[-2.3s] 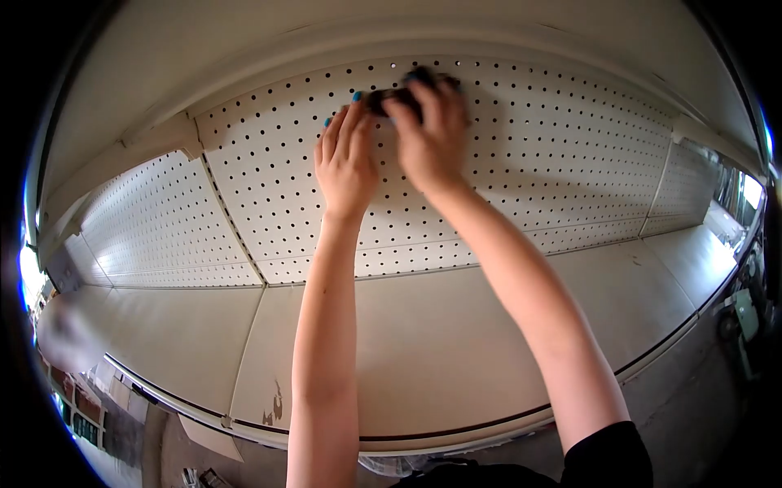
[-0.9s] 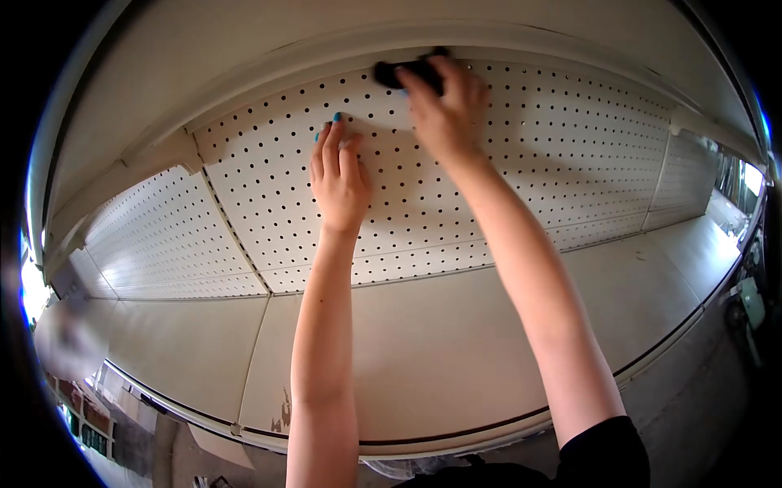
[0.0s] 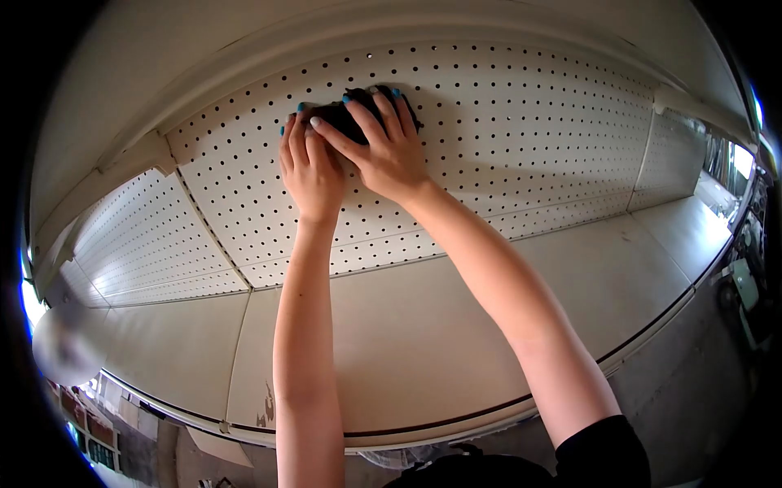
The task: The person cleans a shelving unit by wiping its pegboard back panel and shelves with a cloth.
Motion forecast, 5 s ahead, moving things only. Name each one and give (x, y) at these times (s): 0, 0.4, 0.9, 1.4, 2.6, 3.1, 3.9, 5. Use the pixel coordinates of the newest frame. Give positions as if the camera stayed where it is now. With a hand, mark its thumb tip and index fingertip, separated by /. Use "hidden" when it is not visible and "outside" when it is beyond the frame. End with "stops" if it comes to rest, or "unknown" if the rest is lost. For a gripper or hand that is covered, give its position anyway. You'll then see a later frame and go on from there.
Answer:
black cloth: (359, 117) (514, 63) (439, 67) (424, 78) (558, 96) (528, 114) (569, 97) (532, 107)
left hand: (315, 142)/(320, 121) (331, 146)/(330, 116) (335, 146)/(332, 115) (332, 151)/(331, 117) (340, 133)/(338, 109) (448, 124)/(444, 87) (458, 140)/(469, 104) (471, 144)/(468, 109)
right hand: (348, 141)/(322, 126) (504, 82)/(497, 56) (420, 93)/(417, 61) (426, 105)/(395, 85) (546, 111)/(541, 89) (518, 133)/(515, 117) (550, 114)/(558, 91) (516, 131)/(513, 105)

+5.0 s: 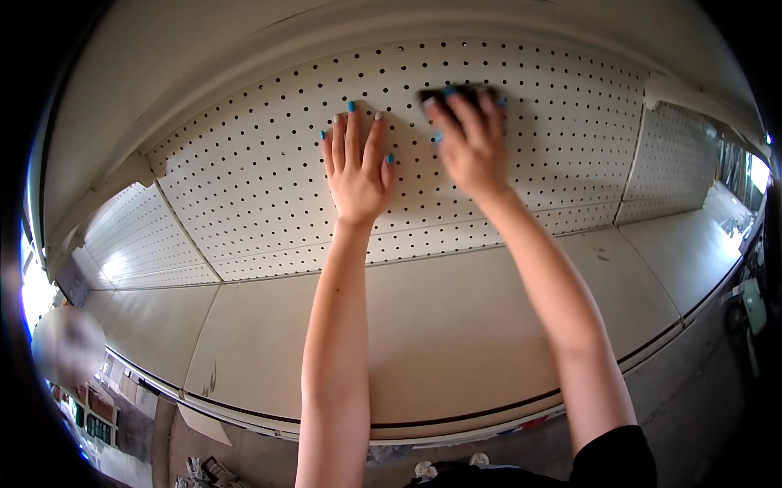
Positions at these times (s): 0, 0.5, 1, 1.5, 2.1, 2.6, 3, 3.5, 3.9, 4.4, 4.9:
black cloth: (458, 106) (522, 70) (452, 73) (552, 63) (404, 52) (566, 68) (534, 51) (369, 53) (540, 50) (407, 68) (531, 61)
right hand: (444, 135)/(430, 107) (506, 94)/(504, 65) (436, 96)/(425, 66) (551, 68)/(563, 48) (387, 75)/(376, 44) (554, 71)/(564, 54) (526, 54)/(531, 39) (358, 78)/(334, 52) (529, 70)/(529, 40) (387, 92)/(387, 68) (517, 78)/(517, 59)

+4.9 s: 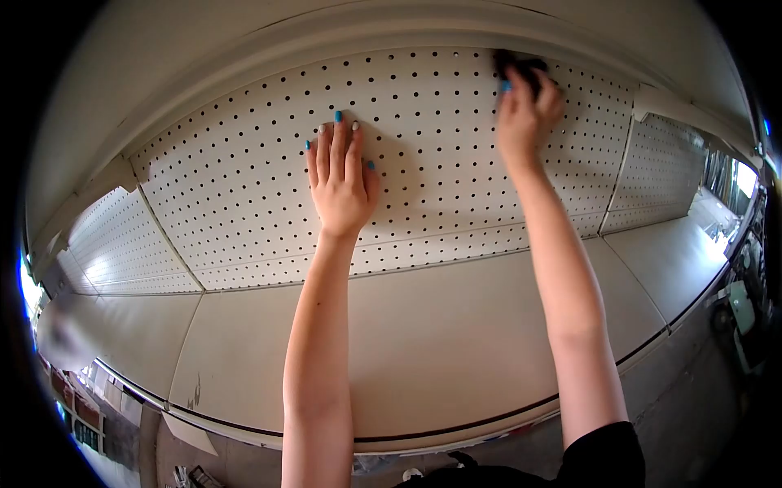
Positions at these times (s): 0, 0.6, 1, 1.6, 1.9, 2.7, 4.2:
black cloth: (522, 72) (361, 78) (426, 77) (492, 69) (364, 93) (497, 76) (618, 110)
left hand: (361, 164)/(356, 128) (353, 168)/(331, 133) (348, 166)/(330, 132) (352, 163)/(349, 133) (351, 166)/(349, 135) (354, 161)/(350, 133) (525, 119)/(517, 86)
right hand: (507, 89)/(507, 70) (351, 105)/(333, 82) (422, 99)/(404, 81) (471, 85)/(473, 64) (356, 115)/(343, 98) (474, 91)/(478, 70) (607, 113)/(613, 99)

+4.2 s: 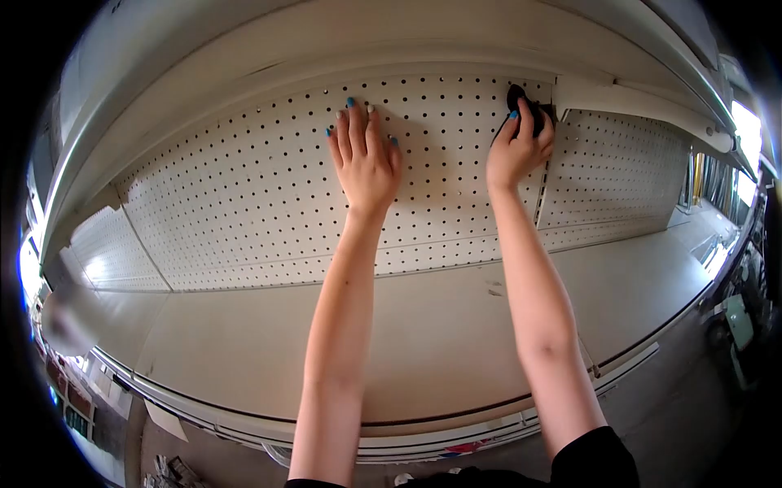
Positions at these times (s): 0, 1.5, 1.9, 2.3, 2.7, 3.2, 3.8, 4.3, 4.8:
black cloth: (525, 113) (399, 108) (521, 99) (380, 90) (532, 101) (431, 92) (544, 110) (537, 107) (471, 89)
left hand: (388, 142)/(373, 111) (369, 152)/(368, 123) (374, 151)/(370, 121) (380, 146)/(365, 118) (371, 150)/(367, 120) (371, 146)/(368, 117) (370, 152)/(367, 118) (372, 150)/(367, 117) (380, 150)/(364, 120)
right hand: (512, 119)/(516, 101) (394, 127)/(381, 110) (511, 103)/(518, 79) (367, 111)/(351, 83) (521, 108)/(530, 81) (403, 121)/(408, 86) (527, 115)/(531, 97) (521, 122)/(534, 97) (453, 108)/(459, 86)

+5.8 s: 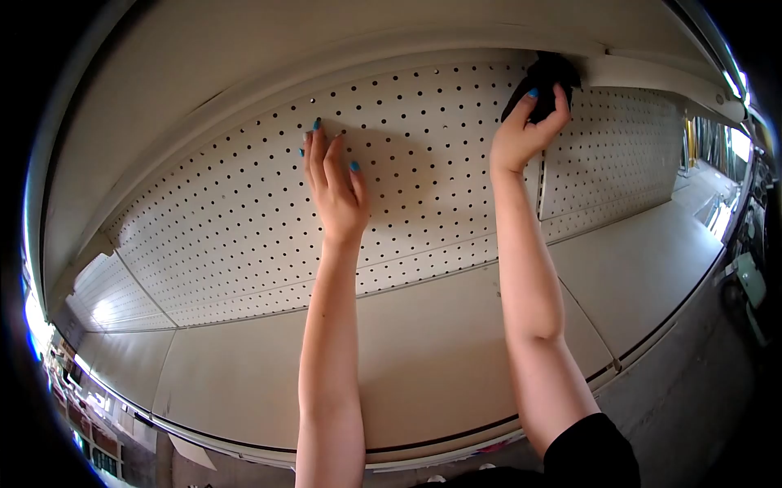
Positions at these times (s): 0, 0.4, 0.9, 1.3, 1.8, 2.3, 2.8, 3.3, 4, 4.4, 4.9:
black cloth: (544, 85) (433, 71) (445, 70) (523, 71) (517, 184) (513, 86) (510, 220) (506, 212) (466, 248) (491, 242) (480, 265)
left hand: (347, 163)/(338, 135) (356, 161)/(345, 138) (347, 167)/(344, 139) (351, 164)/(345, 141) (352, 166)/(345, 140) (353, 165)/(348, 141) (355, 164)/(349, 142) (355, 162)/(349, 140) (406, 265)/(402, 227) (419, 269)/(412, 230) (464, 283)/(490, 265)
right hand: (528, 93)/(553, 84) (421, 94)/(429, 70) (437, 89)/(437, 69) (512, 85)/(521, 64) (520, 202)/(514, 196) (510, 109)/(503, 87) (524, 225)/(512, 235) (519, 224)/(506, 234) (472, 266)/(464, 266) (495, 260)/(481, 258) (554, 272)/(544, 264)

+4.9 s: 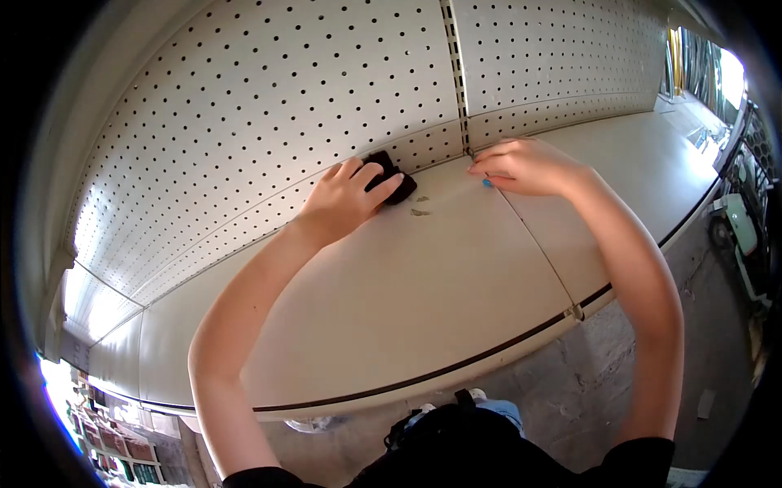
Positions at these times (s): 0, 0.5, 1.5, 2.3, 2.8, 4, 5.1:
black cloth: (387, 178) (433, 129) (456, 168) (391, 278) (313, 234) (425, 226) (213, 301)
left hand: (372, 203)/(397, 177) (441, 158)/(458, 145) (444, 187)/(469, 161) (402, 315)/(415, 260) (198, 320)/(198, 294) (175, 360)/(170, 342) (142, 359)/(141, 346)
right hand: (491, 181)/(477, 172) (500, 181)/(482, 167) (508, 154)/(495, 149) (398, 286)/(350, 227) (316, 260)/(308, 207) (431, 240)/(445, 202) (210, 314)/(217, 282)

